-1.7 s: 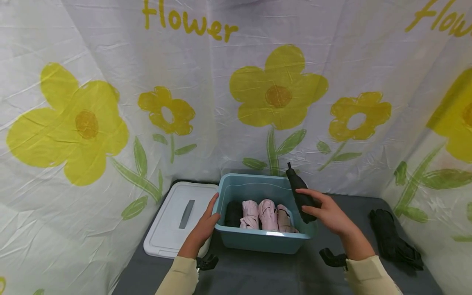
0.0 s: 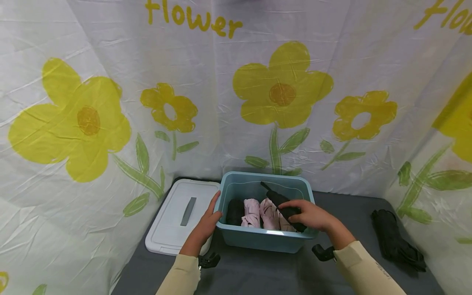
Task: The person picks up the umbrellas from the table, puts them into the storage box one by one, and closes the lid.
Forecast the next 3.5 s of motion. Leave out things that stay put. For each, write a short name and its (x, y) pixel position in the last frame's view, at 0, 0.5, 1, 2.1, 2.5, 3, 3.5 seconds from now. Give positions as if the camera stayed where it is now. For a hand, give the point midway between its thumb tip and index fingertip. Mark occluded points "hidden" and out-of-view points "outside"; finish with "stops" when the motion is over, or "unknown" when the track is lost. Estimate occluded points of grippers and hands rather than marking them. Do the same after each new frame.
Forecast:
slim black folded umbrella: (285, 208) (284, 210) (284, 215) (280, 216) stops
right hand: (279, 212) (277, 213) (277, 212) (284, 207) (297, 204) (315, 199) (336, 199)

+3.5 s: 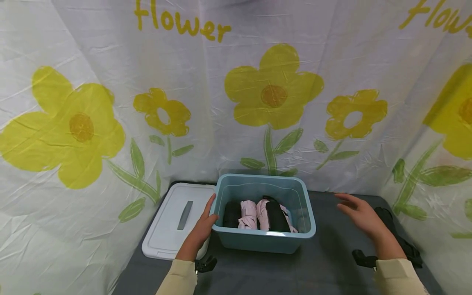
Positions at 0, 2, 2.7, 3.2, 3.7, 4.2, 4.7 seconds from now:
bulky black folded umbrella: (397, 238) hidden (378, 237) (364, 227) (354, 220) (341, 211) (330, 202)

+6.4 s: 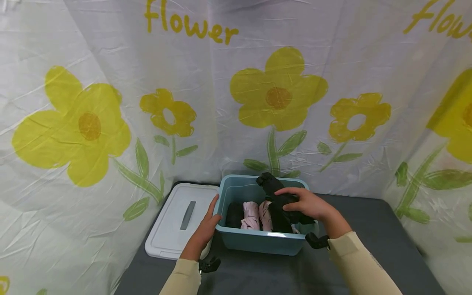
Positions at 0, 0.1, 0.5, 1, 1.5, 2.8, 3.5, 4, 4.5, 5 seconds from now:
bulky black folded umbrella: (284, 198) (281, 199) (275, 202) (273, 205) (263, 212) (267, 209) stops
right hand: (275, 200) (273, 201) (266, 203) (264, 203) (269, 196) (278, 215) (285, 228) (289, 234) (292, 236) (293, 237)

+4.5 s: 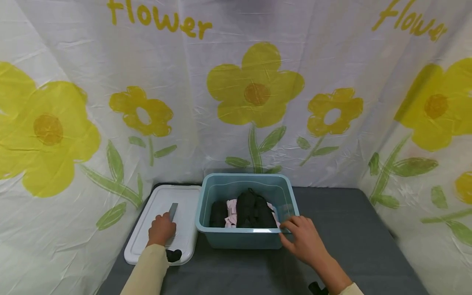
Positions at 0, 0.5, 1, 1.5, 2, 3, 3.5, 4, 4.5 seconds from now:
white lid with grey handle: (169, 220) (168, 220) (166, 221) (162, 214) (157, 207) (164, 197) (182, 196) (194, 195) (205, 194)
left hand: (166, 220) (165, 223) (162, 222) (159, 215) (152, 207) (158, 195) (174, 194) (186, 193) (196, 192)

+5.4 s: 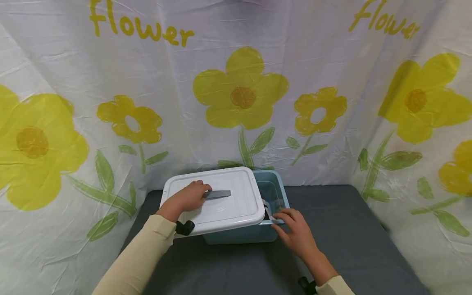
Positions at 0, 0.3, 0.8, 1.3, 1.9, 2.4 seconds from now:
white lid with grey handle: (212, 196) (219, 196) (229, 194) (235, 193) (241, 193) (240, 194)
left hand: (204, 194) (210, 194) (220, 192) (227, 190) (234, 190) (233, 191)

